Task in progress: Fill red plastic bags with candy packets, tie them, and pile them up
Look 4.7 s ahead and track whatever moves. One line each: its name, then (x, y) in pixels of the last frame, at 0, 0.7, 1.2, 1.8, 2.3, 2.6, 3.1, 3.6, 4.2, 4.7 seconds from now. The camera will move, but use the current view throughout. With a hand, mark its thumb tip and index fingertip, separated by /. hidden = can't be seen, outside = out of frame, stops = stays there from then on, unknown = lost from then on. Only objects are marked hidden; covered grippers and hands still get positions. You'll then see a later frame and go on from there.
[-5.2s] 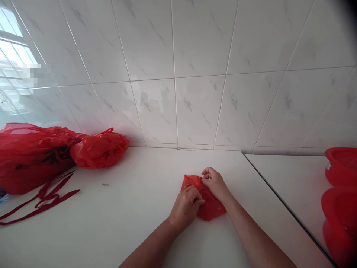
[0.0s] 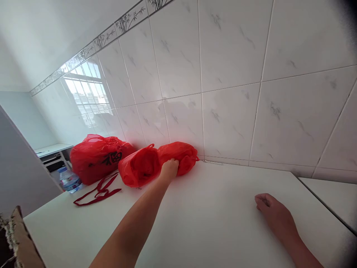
small red plastic bag: hidden hidden hidden (151, 118) (230, 199) (228, 197) (230, 202) (227, 203) (230, 201) (235, 200)
crumpled bundle of red plastic bags: (178, 157) hidden hidden (173, 162) stops
right hand: (257, 199)/(256, 201) (257, 198)/(256, 201) (258, 198)/(256, 201) (258, 198)/(256, 201) (252, 207)/(254, 191) (283, 211)/(287, 222) (272, 208)/(268, 207) (272, 212)/(261, 216) (267, 210)/(268, 210) (275, 214)/(278, 225)

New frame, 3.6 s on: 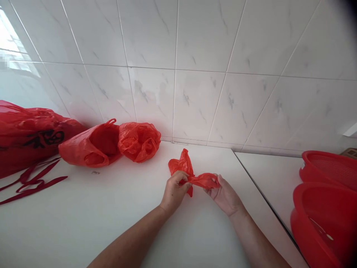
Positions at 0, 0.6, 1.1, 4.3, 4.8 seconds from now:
small red plastic bag: (189, 173) (191, 171) (195, 170) (204, 219) (218, 226)
left hand: (189, 184)/(186, 187) (172, 167)/(172, 171) (181, 174)/(179, 177) (173, 190)/(175, 166) (176, 183)/(176, 175)
right hand: (218, 174)/(211, 178) (215, 174)/(215, 174) (219, 175)/(219, 182) unknown

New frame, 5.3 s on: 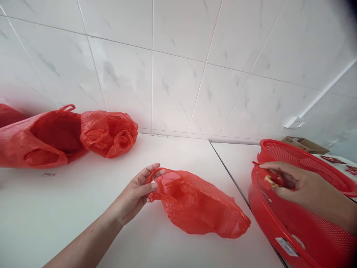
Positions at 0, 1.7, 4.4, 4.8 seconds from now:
small red plastic bag: (198, 204) (195, 215) (194, 229) (194, 232)
red and gold candy packet: (273, 179) (171, 206) stops
red and white candy packet: hidden hidden (267, 185) (224, 178)
left hand: (158, 183)/(159, 166) (158, 190)/(160, 170) (156, 192)/(159, 170) (158, 194)/(161, 171)
right hand: (273, 187)/(260, 171) (266, 184)/(271, 188) (270, 181)/(268, 181) (228, 183)/(221, 177)

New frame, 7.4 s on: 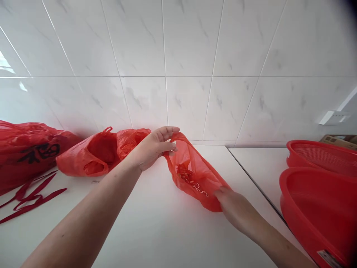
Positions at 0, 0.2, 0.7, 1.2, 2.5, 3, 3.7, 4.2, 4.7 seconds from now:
small red plastic bag: (195, 176) (198, 168) (205, 185) (204, 195) (193, 181) (191, 171) (189, 171) (192, 178) (191, 181)
left hand: (177, 146)/(180, 130) (171, 138)/(173, 124) (174, 137)/(176, 134) (205, 167)/(202, 152) (183, 170)/(185, 172) (166, 166)/(167, 167) (173, 163)/(175, 165) (185, 169)/(184, 170) (182, 166)/(183, 168)
right hand: (222, 200)/(216, 203) (237, 173)/(230, 163) (248, 136)/(235, 138) (197, 159)/(199, 161) (191, 165)/(185, 163) (211, 161)/(209, 155) (202, 151)/(197, 156) (189, 159)/(189, 167) (188, 167)/(184, 165)

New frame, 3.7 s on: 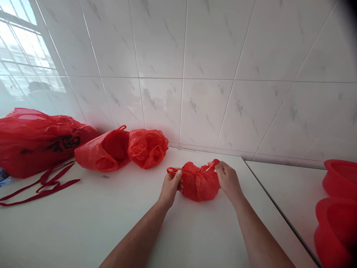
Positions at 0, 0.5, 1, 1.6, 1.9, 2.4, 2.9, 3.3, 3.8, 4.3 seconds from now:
small red plastic bag: (199, 182) (201, 192) (200, 195) (201, 196) (202, 200) (202, 200) (201, 200) (201, 200) (200, 198) (205, 196)
left hand: (182, 171)/(184, 173) (194, 180)/(193, 181) (191, 176)/(192, 178) (182, 172)/(183, 178) (194, 178)/(195, 179) (192, 184)/(196, 186) (193, 184)/(198, 181) (190, 187)/(194, 191) (191, 187)/(194, 192) (199, 201)/(202, 208)
right hand: (216, 162)/(209, 166) (200, 169)/(199, 179) (198, 178)/(194, 175) (199, 179)/(198, 181) (193, 183)/(190, 185) (196, 180)/(198, 186) (195, 184)/(197, 183) (200, 189)/(195, 183) (198, 183)/(195, 185) (204, 180)/(205, 177)

